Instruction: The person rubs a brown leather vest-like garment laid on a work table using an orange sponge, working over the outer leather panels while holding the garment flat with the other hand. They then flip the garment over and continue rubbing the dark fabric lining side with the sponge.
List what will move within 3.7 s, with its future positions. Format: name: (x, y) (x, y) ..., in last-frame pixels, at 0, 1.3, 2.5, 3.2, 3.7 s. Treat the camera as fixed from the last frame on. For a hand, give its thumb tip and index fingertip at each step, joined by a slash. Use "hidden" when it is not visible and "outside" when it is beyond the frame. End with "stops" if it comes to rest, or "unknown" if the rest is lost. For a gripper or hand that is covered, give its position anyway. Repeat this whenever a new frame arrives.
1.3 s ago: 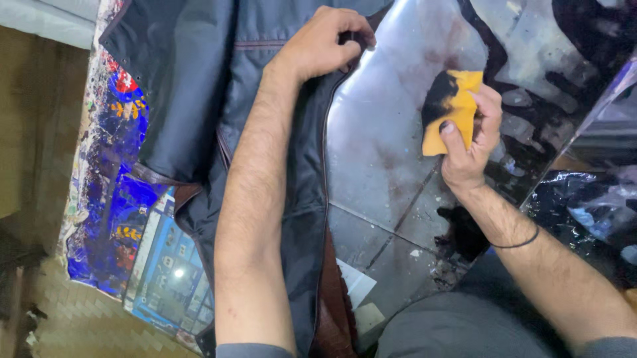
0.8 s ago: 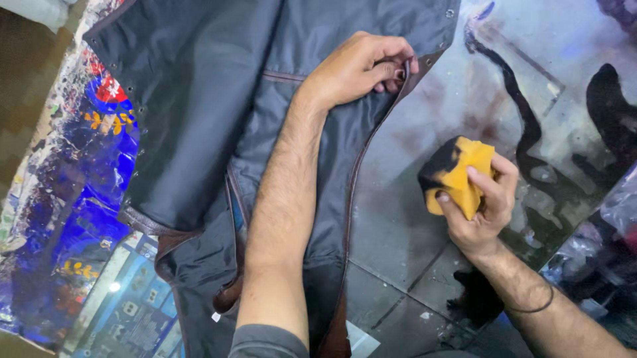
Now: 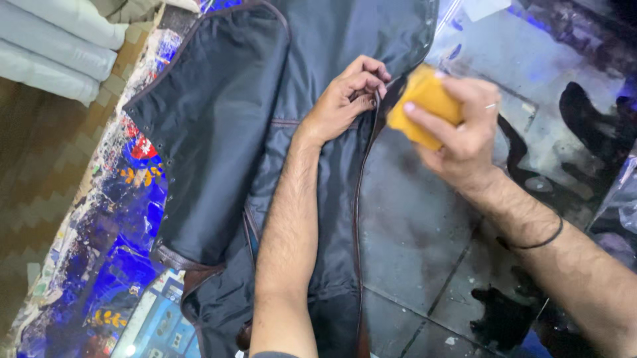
orange sponge with black stain: (426, 105) (528, 135) (456, 48) (412, 90) (411, 128)
brown leather vest with dark lining: (274, 184) (282, 162) (310, 242) (296, 233) (280, 234)
left hand: (376, 99)/(378, 96) (369, 106)/(391, 73) outside outside outside
right hand: (405, 145)/(400, 131) (529, 136)/(548, 105) (484, 28)/(443, 27) (407, 82)/(385, 55) (414, 124)/(392, 92)

